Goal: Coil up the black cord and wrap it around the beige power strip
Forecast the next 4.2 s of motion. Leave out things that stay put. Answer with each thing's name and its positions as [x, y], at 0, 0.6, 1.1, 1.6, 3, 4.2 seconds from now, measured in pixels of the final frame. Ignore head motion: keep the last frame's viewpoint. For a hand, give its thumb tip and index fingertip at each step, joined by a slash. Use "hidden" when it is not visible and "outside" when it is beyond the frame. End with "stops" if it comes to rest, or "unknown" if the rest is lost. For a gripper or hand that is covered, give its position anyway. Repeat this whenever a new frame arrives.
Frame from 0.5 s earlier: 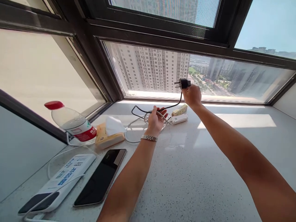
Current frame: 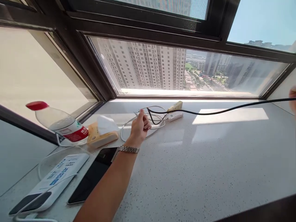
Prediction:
black cord with plug: [175, 123] [193, 151] [175, 140] [209, 104] [201, 136] [194, 138]
beige power strip: [176, 107] [176, 107] [176, 107] [173, 110] [198, 112] [198, 112]
white power strip with grey cord: [175, 115] [175, 123] stops
left hand: [144, 109]/[145, 119] [163, 138]/[160, 131] [161, 127]/[156, 120] [161, 125]/[155, 118] [173, 136]/[171, 132] [179, 148]/[171, 154]

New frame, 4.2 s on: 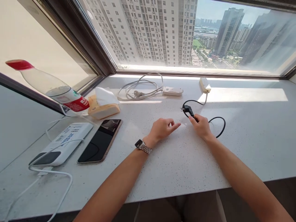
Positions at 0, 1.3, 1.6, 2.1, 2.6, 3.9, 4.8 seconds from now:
black cord with plug: [197, 115] [181, 130] [168, 126] [171, 110] [172, 127] [186, 113] [181, 113]
beige power strip: [204, 85] [204, 85] [204, 85] [204, 85] [208, 96] stops
left hand: [180, 124]/[172, 130] [166, 117]/[171, 123] [118, 98]/[127, 103] [37, 72]/[70, 76] [78, 56]/[94, 68] [181, 122]/[178, 127] [186, 125]/[186, 124]
right hand: [189, 117]/[196, 124] [178, 137]/[179, 138] [193, 129]/[195, 132] [205, 115]/[208, 119] [232, 129]/[235, 129] [197, 117]/[199, 128] [194, 122]/[195, 126]

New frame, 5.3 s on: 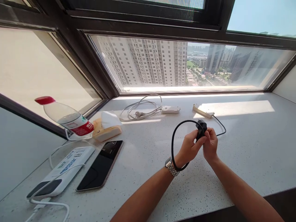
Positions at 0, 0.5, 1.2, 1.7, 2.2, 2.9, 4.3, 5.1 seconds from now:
black cord with plug: [187, 133] [128, 118] [155, 117] [129, 122] [163, 119] [216, 161] [203, 136] hidden
beige power strip: [203, 111] [204, 112] [202, 116] [202, 116] [201, 126] [204, 151] [199, 151] hidden
left hand: [206, 136]/[201, 141] [140, 95]/[152, 103] [163, 99]/[168, 102] [162, 97]/[163, 103] [153, 101]/[151, 102] [220, 154]/[209, 138] [211, 140]/[206, 124] [173, 144]/[173, 144]
right hand: [205, 131]/[204, 135] [197, 131]/[200, 138] [205, 125]/[211, 138] [188, 138]/[190, 142] [193, 142]/[197, 149] [237, 125]/[232, 130] [206, 131]/[201, 132] unknown

